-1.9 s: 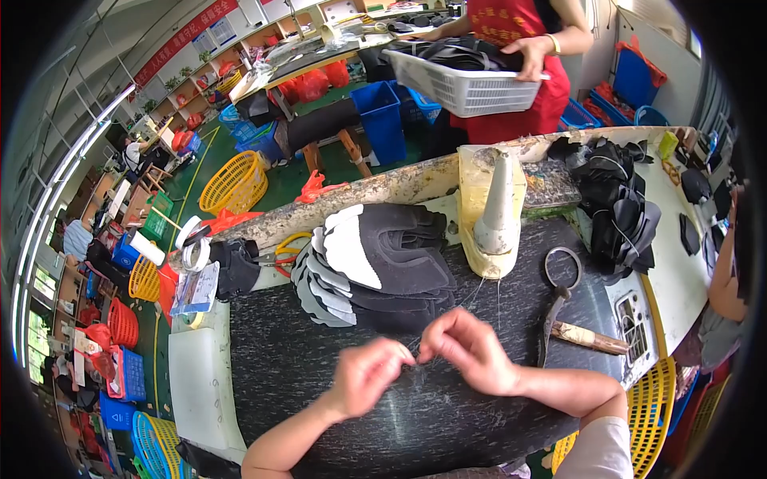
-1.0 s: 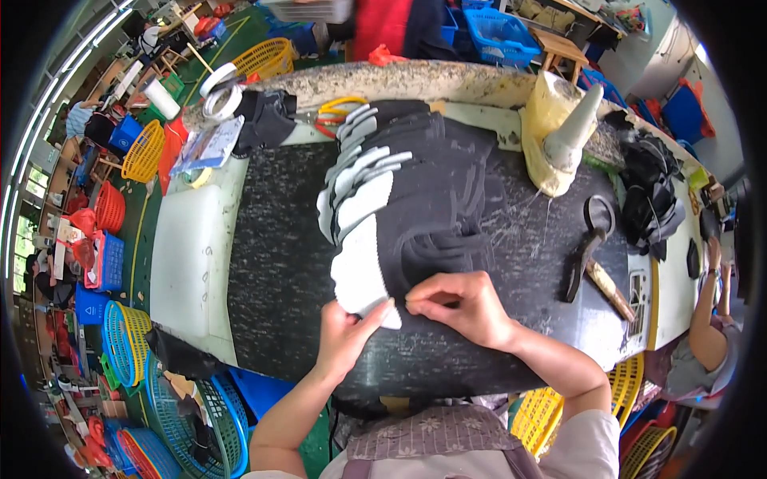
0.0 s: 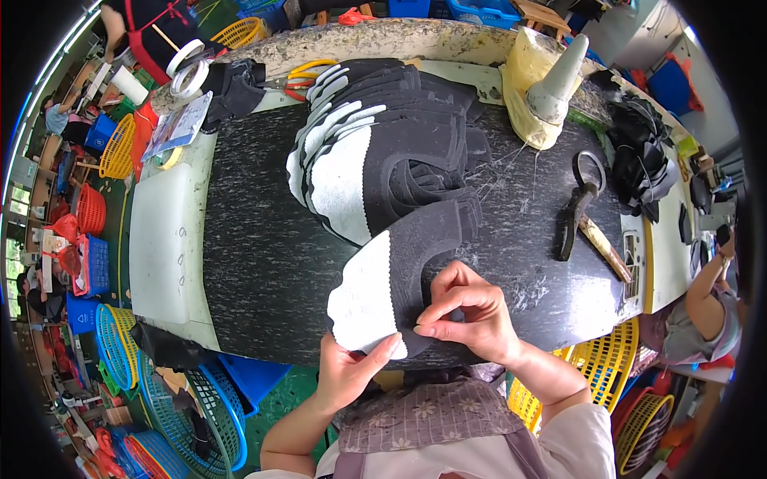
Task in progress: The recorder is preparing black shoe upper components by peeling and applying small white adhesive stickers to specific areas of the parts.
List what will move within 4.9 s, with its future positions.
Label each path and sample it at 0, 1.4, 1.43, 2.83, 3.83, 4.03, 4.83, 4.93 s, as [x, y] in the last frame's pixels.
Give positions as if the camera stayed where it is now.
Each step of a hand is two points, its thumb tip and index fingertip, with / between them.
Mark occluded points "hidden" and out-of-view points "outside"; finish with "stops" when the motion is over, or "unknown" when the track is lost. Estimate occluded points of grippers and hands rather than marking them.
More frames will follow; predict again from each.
black shoe upper with white patch: [399, 275] [410, 284] [410, 284] [390, 294] [258, 250] stops
black shoe upper with white patch: [374, 180] [374, 180] [374, 180] [374, 180] [373, 260] [374, 258] [395, 267] [383, 268]
bunch of small metal studs: hidden hidden hidden hidden [314, 350] [342, 360] hidden hidden
left hand: [394, 340]/[393, 330] [402, 344]/[398, 329] [402, 344]/[398, 328] [375, 335]/[373, 319] [341, 334]/[318, 275] [366, 349]/[352, 290] [388, 318]/[379, 310] [385, 313]/[380, 307]
right hand: [422, 334]/[423, 321] [425, 341]/[427, 329] [425, 341]/[426, 329] [401, 340]/[398, 330] [407, 334]/[397, 321] [386, 353]/[378, 338] [415, 325]/[411, 317] [420, 328]/[415, 320]

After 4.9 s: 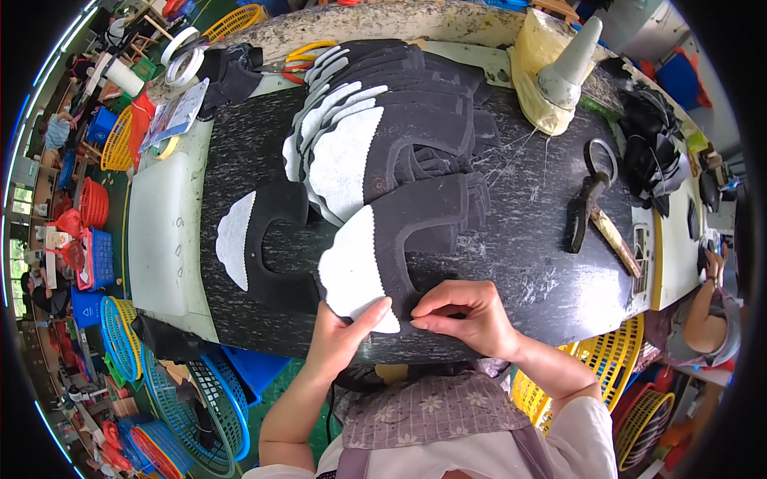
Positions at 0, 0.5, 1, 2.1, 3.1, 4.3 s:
black shoe upper with white patch: [386, 257] [392, 273] [398, 277] [387, 288] [252, 246] [252, 246]
black shoe upper with white patch: [375, 159] [375, 159] [375, 159] [375, 159] [375, 159] [395, 188]
left hand: [388, 305]/[383, 298] [391, 327]/[387, 313] [394, 331]/[389, 320] [378, 331]/[368, 311] [361, 330]/[347, 269] [386, 221]/[371, 202]
right hand: [424, 322]/[419, 313] [430, 323]/[426, 316] [415, 326]/[411, 317] [399, 328]/[412, 326] [375, 323]/[361, 306] [430, 247]/[426, 236]

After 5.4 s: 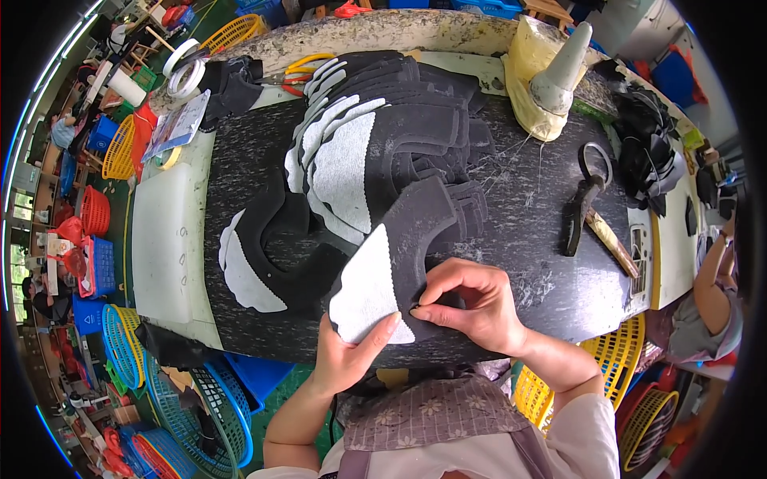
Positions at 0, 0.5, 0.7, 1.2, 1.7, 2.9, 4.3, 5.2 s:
black shoe upper with white patch: [398, 269] [416, 291] [399, 292] [370, 298] [232, 246] [224, 253] stops
black shoe upper with white patch: [375, 168] [375, 168] [375, 168] [375, 168] [375, 168] [375, 168] [373, 208] [373, 243]
left hand: [394, 321]/[389, 299] [401, 341]/[393, 302] [400, 339]/[388, 305] [367, 330]/[354, 321] [200, 310]/[186, 281] [384, 322]/[390, 310] [354, 230]/[329, 176] [350, 319]/[324, 282]
right hand: [419, 316]/[422, 303] [421, 345]/[437, 326] [418, 341]/[431, 326] [382, 329]/[406, 323] [253, 257]/[249, 246] [405, 320]/[399, 309] [421, 261]/[413, 249] [400, 290]/[394, 280]

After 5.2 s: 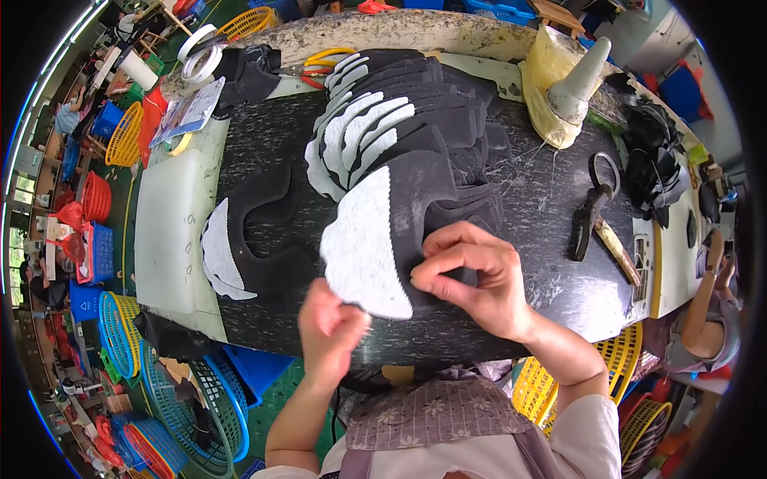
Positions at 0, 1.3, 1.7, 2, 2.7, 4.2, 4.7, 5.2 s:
black shoe upper with white patch: [398, 237] [424, 268] [435, 281] [431, 290] [398, 290] [264, 239] stops
black shoe upper with white patch: hidden [388, 214] [388, 214] [388, 214] [388, 214] [412, 229] [401, 259] [417, 270]
left hand: [367, 314]/[341, 275] [410, 316]/[398, 297] [415, 327]/[408, 307] [414, 335]/[407, 302] [382, 323]/[368, 304] [422, 282]/[414, 277] [411, 319]/[397, 283] [416, 319]/[411, 298]
right hand: [421, 286]/[417, 275] [431, 321]/[434, 309] [435, 320]/[462, 299] [433, 337]/[457, 312] [396, 321]/[413, 308] [456, 261]/[450, 250] [446, 306]/[442, 295] [441, 306]/[444, 291]

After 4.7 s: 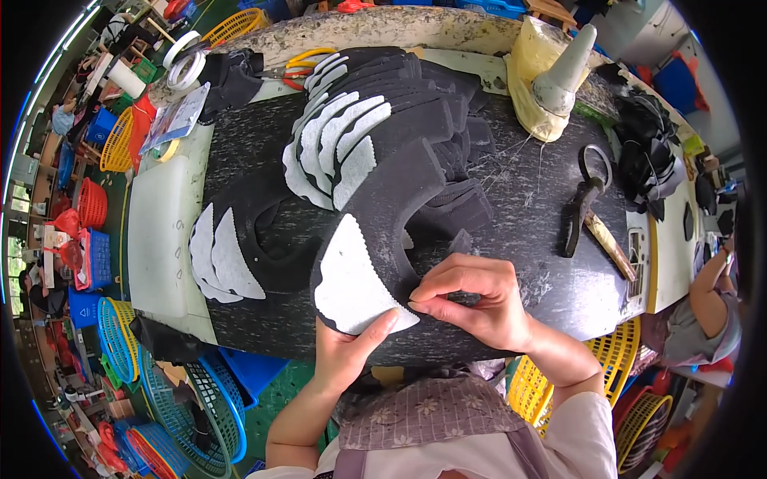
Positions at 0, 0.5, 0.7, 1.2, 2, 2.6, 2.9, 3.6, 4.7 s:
black shoe upper with white patch: [378, 261] [393, 272] [416, 305] [413, 294] [235, 240] stops
black shoe upper with white patch: [366, 165] [366, 165] [366, 165] [366, 165] [366, 165] [366, 165] [366, 165] [402, 187] [413, 253]
left hand: [391, 320]/[376, 285] [395, 321]/[390, 299] [395, 321]/[396, 305] [393, 331]/[389, 303] [194, 278]/[174, 265] [382, 327]/[386, 305] [387, 328]/[390, 315] [376, 238]/[363, 228] [403, 301]/[394, 266]
right hand: [424, 308]/[419, 297] [420, 307]/[421, 292] [418, 317]/[422, 288] [418, 336]/[405, 286] [392, 312]/[385, 292] [408, 331]/[398, 315] [408, 327]/[399, 316] [426, 232]/[425, 224] [427, 296]/[443, 284]

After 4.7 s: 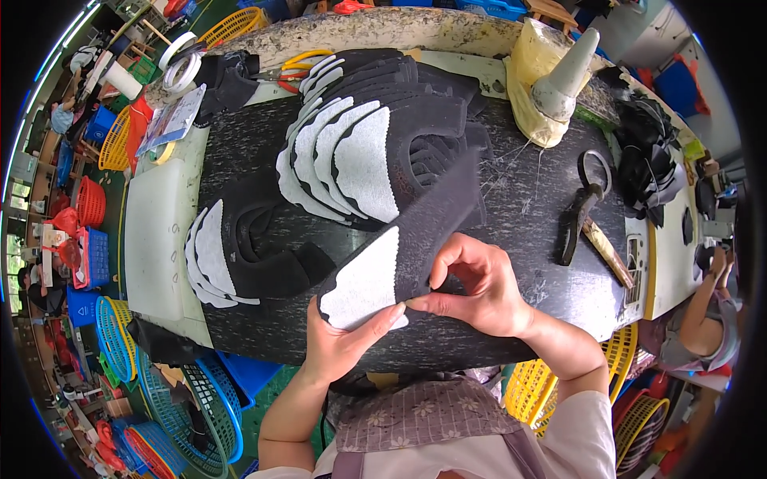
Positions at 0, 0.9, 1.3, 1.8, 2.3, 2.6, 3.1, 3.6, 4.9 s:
black shoe upper with white patch: [405, 263] [224, 243] [224, 243] [224, 243] [224, 243] [224, 243] [224, 243] [224, 243] hidden
black shoe upper with white patch: [397, 158] [397, 158] [397, 158] [395, 161] [407, 232] [406, 262] [418, 281] [421, 287] [217, 241]
black shoe upper with white patch: hidden hidden hidden hidden [379, 152] [379, 152] [379, 152] [379, 152] [376, 255]
bunch of small metal studs: hidden [327, 340] [350, 346] hidden hidden hidden hidden hidden [308, 346]
left hand: [395, 310]/[386, 275] [352, 330]/[350, 304] [382, 335]/[394, 324] [365, 174]/[344, 131] [370, 259]/[371, 245] [372, 299]/[375, 290] [390, 319]/[383, 299] [405, 335]/[395, 298] [285, 323]/[294, 299]
right hand: [419, 307]/[435, 294] [386, 339]/[376, 320] [403, 334]/[395, 324] [461, 253]/[458, 242] [456, 284]/[453, 273] [433, 306]/[433, 294] [428, 321]/[450, 303] [426, 335]/[438, 321] [405, 327]/[396, 306]

